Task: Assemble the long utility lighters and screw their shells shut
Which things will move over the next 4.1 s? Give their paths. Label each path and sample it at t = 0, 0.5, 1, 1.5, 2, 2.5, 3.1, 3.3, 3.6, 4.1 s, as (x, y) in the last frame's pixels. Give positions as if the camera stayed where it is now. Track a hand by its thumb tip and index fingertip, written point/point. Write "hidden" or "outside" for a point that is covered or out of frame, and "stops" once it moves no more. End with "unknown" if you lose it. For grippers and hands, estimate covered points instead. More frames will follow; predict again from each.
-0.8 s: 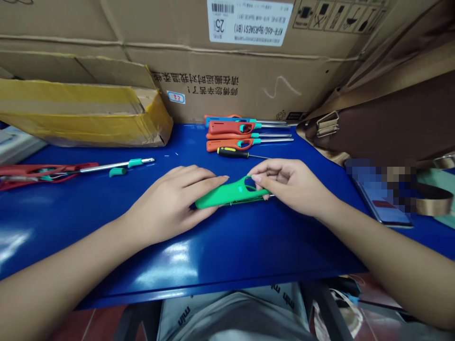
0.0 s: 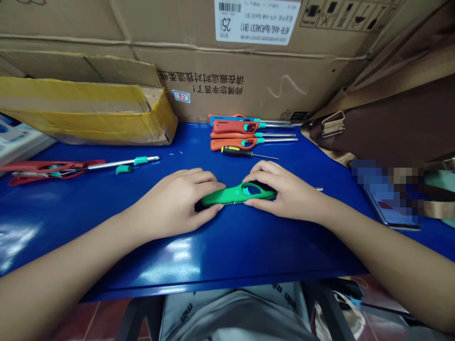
green utility lighter body: (237, 198) (237, 198) (238, 200) (237, 195) (239, 192) (240, 201) (238, 178) (239, 182) (239, 191) (231, 201)
green lighter shell half: (235, 194) (235, 196) (235, 196) (235, 193) (237, 190) (238, 199) (235, 177) (237, 181) (238, 189) (230, 198)
left hand: (219, 204)/(227, 195) (221, 206)/(227, 196) (221, 206)/(226, 195) (220, 204)/(224, 190) (225, 202)/(224, 197) (230, 208)/(229, 203) (215, 188)/(216, 178) (221, 193)/(222, 187) (227, 200)/(231, 194) (231, 186)/(220, 212)
right hand: (248, 202)/(243, 189) (249, 202)/(244, 189) (249, 202)/(246, 190) (252, 199)/(244, 190) (260, 191)/(257, 192) (243, 203)/(245, 201) (267, 179)/(263, 153) (262, 186)/(260, 174) (253, 194)/(259, 194) (241, 215)/(230, 187)

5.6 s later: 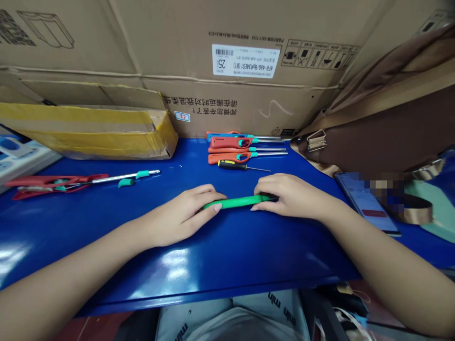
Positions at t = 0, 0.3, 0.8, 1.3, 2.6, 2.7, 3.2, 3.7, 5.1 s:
green utility lighter body: (238, 203) (238, 210) (235, 212) (241, 215) (239, 216) (242, 216) (240, 217) (247, 215) (252, 213)
green lighter shell half: (237, 201) (236, 209) (233, 211) (240, 213) (238, 215) (240, 215) (238, 216) (246, 214) (250, 212)
black and yellow screwdriver: (236, 166) (236, 166) (238, 186) (242, 170) (206, 160) (209, 161) (207, 164) (234, 156) (268, 164)
tiny silver screw: (181, 167) (181, 167) (181, 167) (181, 167) (181, 167) (181, 167) (180, 166) (195, 172) (227, 198)
left hand: (223, 207)/(233, 205) (225, 221)/(233, 207) (221, 221)/(226, 209) (227, 227)/(231, 210) (227, 225)/(237, 213) (228, 225)/(238, 213) (229, 228)/(238, 214) (231, 228)/(239, 213) (227, 203)/(229, 203)
right hand: (252, 211)/(258, 203) (251, 196)/(247, 182) (242, 192)/(235, 175) (244, 178)/(236, 166) (207, 167)/(201, 158) (208, 168)/(203, 159) (208, 170)/(201, 162) (234, 152)/(237, 136) (274, 147)/(273, 149)

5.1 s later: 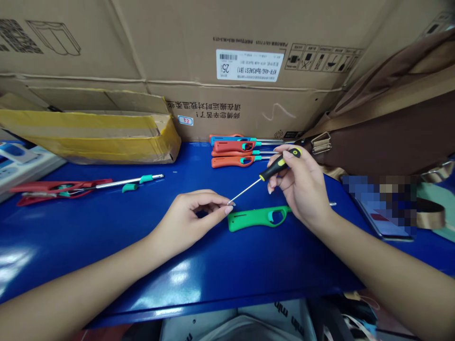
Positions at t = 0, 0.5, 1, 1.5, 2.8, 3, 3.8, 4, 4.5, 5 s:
black and yellow screwdriver: (274, 168) (273, 174) (281, 176) (275, 185) (272, 190) (270, 189) (273, 199) (266, 195) (273, 196) (273, 196)
tiny silver screw: (232, 203) (231, 208) (242, 216) (240, 221) (239, 224) (238, 224) hidden hidden hidden hidden
left hand: (233, 209)/(235, 208) (231, 211)/(234, 214) (237, 231)/(244, 210) (240, 234)/(246, 216) stops
right hand: (281, 151)/(279, 153) (275, 163)/(275, 154) (274, 166)/(273, 158) (265, 185)/(265, 168) (262, 192)/(261, 177) (259, 192)/(261, 163) (257, 210)/(256, 177) (265, 202)/(253, 168) (260, 199)/(260, 180) (268, 193)/(261, 182)

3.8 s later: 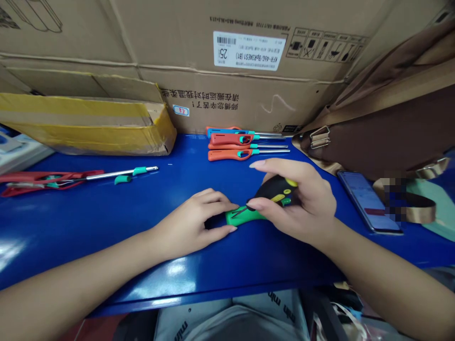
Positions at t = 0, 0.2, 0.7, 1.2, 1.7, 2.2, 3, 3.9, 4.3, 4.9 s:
black and yellow screwdriver: (269, 191) (261, 188) (269, 189) (269, 189) (265, 186) (265, 191) (265, 187) (264, 190) (265, 189) (259, 189)
right hand: (252, 203)/(252, 168) (260, 194)/(249, 159) (256, 191)/(255, 172) (264, 185)/(257, 173) (271, 184)/(251, 156) (260, 196)/(248, 169) (260, 191)/(247, 168) (265, 186)/(253, 168) (270, 187)/(251, 168) (252, 193)/(242, 169)

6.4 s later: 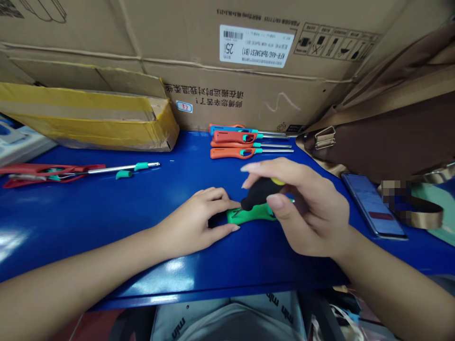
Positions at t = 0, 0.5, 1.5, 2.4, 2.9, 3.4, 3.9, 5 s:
black and yellow screwdriver: (259, 193) (265, 200) (261, 187) (263, 197) (262, 189) (258, 191) (262, 195) (256, 200)
right hand: (266, 199)/(245, 171) (254, 212)/(242, 185) (268, 194)/(245, 148) (252, 210)/(244, 178) (261, 193)/(248, 164) (273, 197)/(245, 171) (262, 198)/(250, 180) (268, 207)/(239, 184)

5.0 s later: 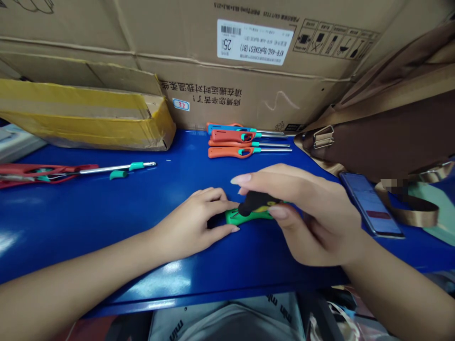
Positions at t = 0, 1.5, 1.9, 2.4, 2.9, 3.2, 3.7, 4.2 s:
green lighter shell half: (251, 215) (253, 211) (252, 212) (249, 215) (251, 212) (251, 210) (243, 209) (243, 209)
black and yellow screwdriver: (256, 202) (263, 188) (262, 185) (256, 199) (259, 187) (293, 158) (262, 165) (261, 164)
left hand: (238, 226)/(242, 215) (238, 226)/(244, 211) (237, 226)/(245, 210) (238, 223)/(244, 212) (239, 226)/(244, 211) (234, 225)/(242, 208) (148, 162)/(148, 154) (125, 178)/(128, 175)
right hand: (268, 209)/(238, 185) (266, 192)/(247, 155) (258, 190)/(241, 154) (253, 213)/(228, 174) (259, 203)/(241, 160) (293, 154)/(298, 126) (258, 171)/(254, 163) (262, 169)/(256, 164)

